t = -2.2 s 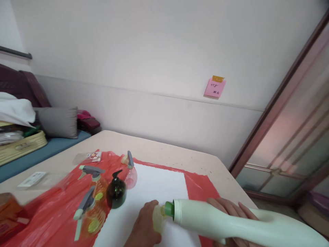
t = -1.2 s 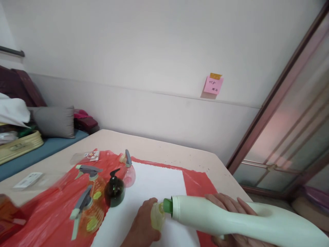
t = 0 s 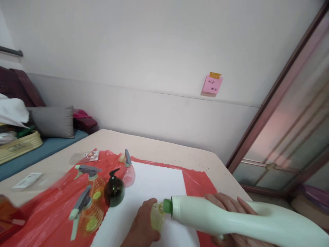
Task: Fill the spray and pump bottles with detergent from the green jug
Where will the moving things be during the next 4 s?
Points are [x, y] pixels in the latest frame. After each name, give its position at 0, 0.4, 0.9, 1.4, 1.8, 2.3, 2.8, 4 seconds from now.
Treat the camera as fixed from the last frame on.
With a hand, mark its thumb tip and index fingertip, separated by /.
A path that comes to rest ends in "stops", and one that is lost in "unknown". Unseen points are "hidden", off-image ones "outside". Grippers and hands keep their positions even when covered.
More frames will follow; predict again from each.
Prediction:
pale green detergent jug: [246, 222] [246, 222] [247, 223] [247, 224] [247, 224] [248, 225] [248, 225] [196, 194]
round yellow spray bottle: [157, 216] [157, 217] [157, 217] [157, 217] [157, 217] [157, 218] [157, 218] [151, 202]
left hand: [154, 238]/[155, 201] [154, 238]/[154, 200] [154, 239]/[154, 201] [153, 239]/[154, 201] [152, 238]/[153, 201] [152, 240]/[153, 202] [152, 239]/[153, 202] [154, 209]/[148, 188]
right hand: [218, 220]/[206, 200] [216, 221]/[206, 200] [219, 223]/[207, 199] [217, 223]/[206, 200] [218, 225]/[207, 201] [218, 224]/[206, 201] [220, 225]/[206, 202] [195, 191]/[194, 184]

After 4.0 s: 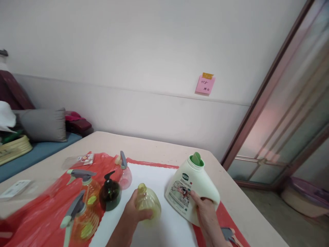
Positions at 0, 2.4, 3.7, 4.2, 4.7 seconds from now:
pale green detergent jug: [192, 192] [183, 185] stops
round yellow spray bottle: [148, 204] [165, 229] [175, 230] [171, 237] [194, 231]
gray and pink spray head: [229, 235] [178, 202] [199, 202] [205, 203] [234, 201]
left hand: [151, 211]/[145, 189] outside/[167, 215] [162, 216]/[156, 200] unknown
right hand: [191, 190]/[190, 183] [175, 217]/[173, 205] [192, 212]/[186, 203] [201, 212]/[195, 199] [228, 209]/[218, 198]

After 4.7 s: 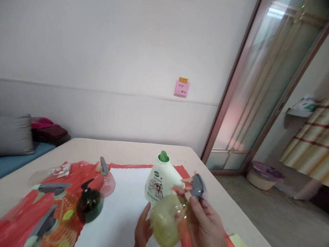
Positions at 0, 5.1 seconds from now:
round yellow spray bottle: [169, 220] [183, 179]
gray and pink spray head: [196, 187] [188, 165]
ribbed yellow spray bottle: [59, 237] [126, 237]
gray and pale green spray head: [44, 226] [106, 202]
left hand: [141, 212]/[150, 203] [123, 201]/[123, 212]

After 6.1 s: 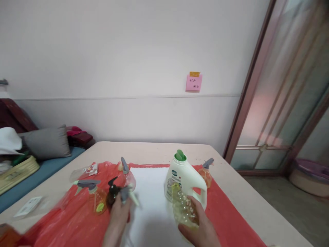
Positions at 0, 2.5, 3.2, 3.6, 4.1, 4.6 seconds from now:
pale green detergent jug: [184, 180] [244, 205] [246, 203] stops
ribbed yellow spray bottle: [184, 207] [174, 224] [169, 222] stops
gray and pale green spray head: [126, 194] [142, 204] stops
left hand: [132, 193]/[131, 198] [174, 246]/[170, 211] [169, 242]/[164, 208] [170, 244]/[166, 213] [169, 246]/[164, 211] [169, 245]/[163, 210]
right hand: [184, 224]/[187, 198] [221, 207]/[221, 182] [215, 215]/[218, 183] [214, 217]/[216, 184] stops

